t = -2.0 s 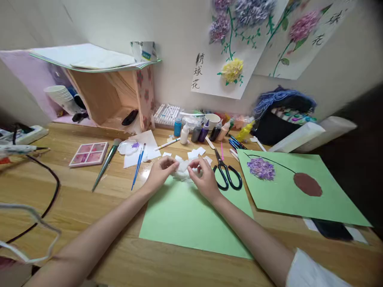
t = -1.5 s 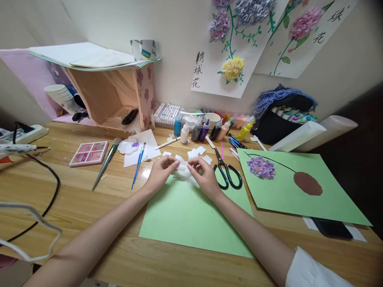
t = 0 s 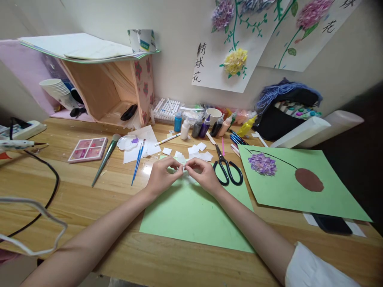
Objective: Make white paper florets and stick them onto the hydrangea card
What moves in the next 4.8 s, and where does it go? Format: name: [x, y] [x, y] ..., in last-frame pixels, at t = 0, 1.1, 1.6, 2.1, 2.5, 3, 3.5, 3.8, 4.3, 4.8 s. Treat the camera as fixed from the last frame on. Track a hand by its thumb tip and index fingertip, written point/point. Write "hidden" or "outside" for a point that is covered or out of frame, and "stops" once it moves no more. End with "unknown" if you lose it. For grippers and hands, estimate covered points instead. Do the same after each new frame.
left hand: [183, 167]/[182, 171] [182, 165]/[183, 168] [177, 160]/[177, 162] [180, 164]/[181, 158] [184, 168]/[187, 168] [185, 168]/[188, 167] [185, 170]/[192, 162] [185, 171]/[194, 163] [184, 168]/[185, 172] [185, 168]/[185, 171]
right hand: [186, 167]/[186, 168] [187, 167]/[189, 169] [191, 164]/[193, 166] [191, 163]/[193, 165] [187, 166]/[188, 169] [187, 165]/[188, 167] [187, 164]/[187, 165] [188, 164]/[188, 165] [185, 168]/[187, 170] [187, 166]/[186, 169]

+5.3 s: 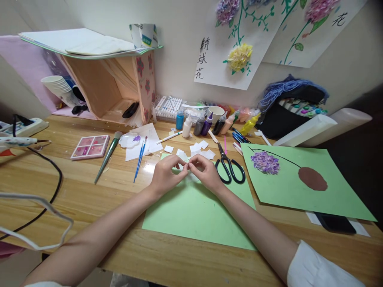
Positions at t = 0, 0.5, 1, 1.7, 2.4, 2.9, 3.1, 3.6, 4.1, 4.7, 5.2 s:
left hand: [187, 166]/[186, 168] [187, 165]/[188, 167] [184, 161]/[182, 164] [175, 154]/[175, 157] [180, 157]/[180, 159] [175, 157]/[174, 159] [179, 159]/[180, 156] [185, 160]/[184, 155] [188, 165]/[190, 165] [188, 165]/[187, 166] [187, 166]/[186, 167]
right hand: [189, 164]/[189, 166] [189, 164]/[191, 166] [189, 164]/[190, 165] [192, 161]/[193, 165] [187, 162]/[188, 158] [190, 160]/[192, 165] [192, 158]/[193, 166] [190, 161]/[191, 168] [191, 161]/[189, 169] stops

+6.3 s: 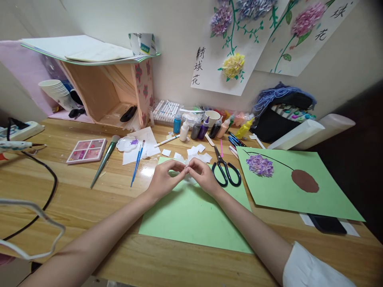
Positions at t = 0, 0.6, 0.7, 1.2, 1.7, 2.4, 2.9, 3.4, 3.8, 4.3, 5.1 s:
small white tissue paper piece: [187, 169] [183, 167] [182, 166] [188, 168] [186, 166] [185, 165] [186, 165] [186, 165] [186, 165] [185, 168] [186, 161]
left hand: [187, 170]/[187, 170] [176, 162]/[176, 165] [174, 160]/[174, 164] [173, 167]/[173, 168] [169, 154]/[167, 156] [183, 162]/[184, 169] [185, 164]/[184, 169] [185, 165]/[185, 170] [186, 165]/[184, 170] [184, 165]/[182, 169] [181, 199]/[195, 179]
right hand: [186, 168]/[188, 172] [187, 168]/[190, 171] [189, 167]/[191, 171] [194, 165]/[197, 171] [191, 163]/[194, 170] [190, 161]/[189, 167] [190, 161]/[190, 166] [190, 161]/[190, 164] [190, 162]/[192, 162] [188, 166]/[189, 172] [191, 161]/[189, 166]

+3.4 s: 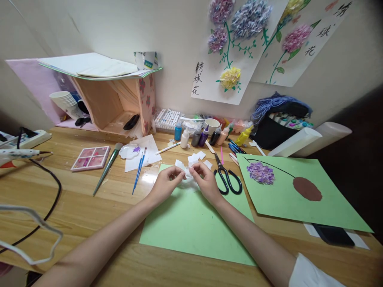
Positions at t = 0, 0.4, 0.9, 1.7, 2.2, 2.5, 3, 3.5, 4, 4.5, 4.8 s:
left hand: [186, 173]/[186, 178] [187, 173]/[185, 178] [185, 173]/[184, 176] [182, 208]/[195, 188] unknown
right hand: [191, 169]/[191, 171] [191, 170]/[193, 170] [189, 173]/[190, 179] [192, 169]/[190, 173] [193, 168]/[191, 173] [193, 168]/[191, 173] [190, 169]/[190, 173] [187, 174]/[184, 175] [186, 174]/[185, 177] stops

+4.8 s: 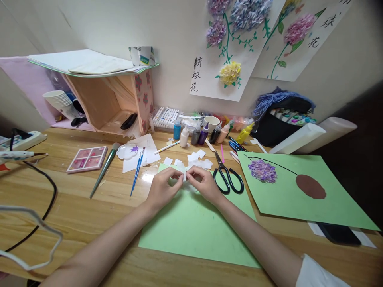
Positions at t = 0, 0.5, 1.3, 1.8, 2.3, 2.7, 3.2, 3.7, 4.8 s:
left hand: [183, 177]/[185, 178] [183, 178]/[183, 179] [184, 179]/[184, 180] [182, 178]/[182, 180] [175, 173]/[175, 175] [173, 173]/[173, 171] [183, 178]/[186, 177] [183, 177]/[188, 176] [184, 178]/[189, 176]
right hand: [187, 175]/[186, 179] [185, 178]/[184, 182] [185, 179]/[184, 182] [186, 178]/[185, 182] [189, 175]/[188, 179] [193, 170]/[192, 174] [187, 175]/[187, 179] stops

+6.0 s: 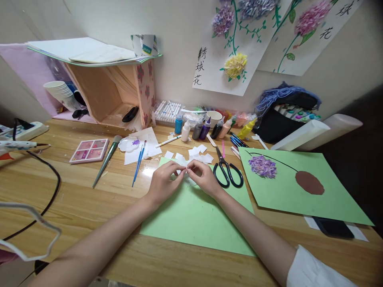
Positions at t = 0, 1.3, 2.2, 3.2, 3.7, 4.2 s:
left hand: [184, 172]/[188, 170] [184, 172]/[184, 173] [184, 169]/[183, 171] [184, 168]/[183, 163] [187, 167]/[186, 170] [185, 167]/[183, 168]

